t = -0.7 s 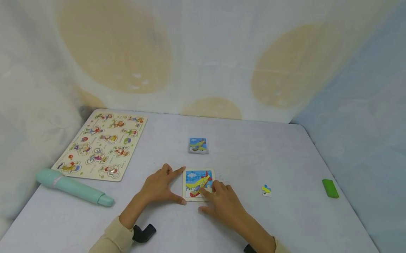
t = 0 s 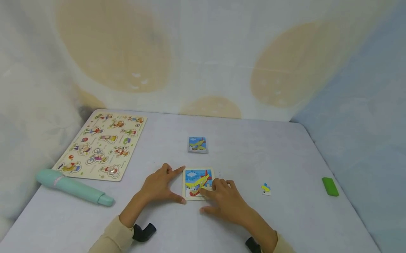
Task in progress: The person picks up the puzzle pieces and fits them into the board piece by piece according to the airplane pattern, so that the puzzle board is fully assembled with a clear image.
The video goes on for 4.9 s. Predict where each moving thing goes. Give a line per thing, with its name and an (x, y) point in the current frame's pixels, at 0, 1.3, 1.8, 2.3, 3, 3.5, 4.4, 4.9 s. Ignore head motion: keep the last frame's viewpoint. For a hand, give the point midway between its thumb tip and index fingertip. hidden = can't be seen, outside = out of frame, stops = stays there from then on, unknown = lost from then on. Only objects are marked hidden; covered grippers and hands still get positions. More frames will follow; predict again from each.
yellow and blue airplane puzzle piece: (266, 189) (266, 188) (266, 188) (242, 189) (210, 191) stops
right hand: (201, 201) (268, 192) (267, 191) (243, 191) (212, 193) (210, 193) (208, 203) (206, 203)

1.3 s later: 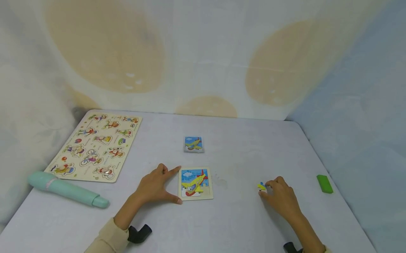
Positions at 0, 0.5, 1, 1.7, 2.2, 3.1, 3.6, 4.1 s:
yellow and blue airplane puzzle piece: (262, 187) (262, 187) (238, 188) (207, 190) stops
right hand: (264, 190) (263, 189) (239, 190) (208, 192) (206, 192) (204, 202) stops

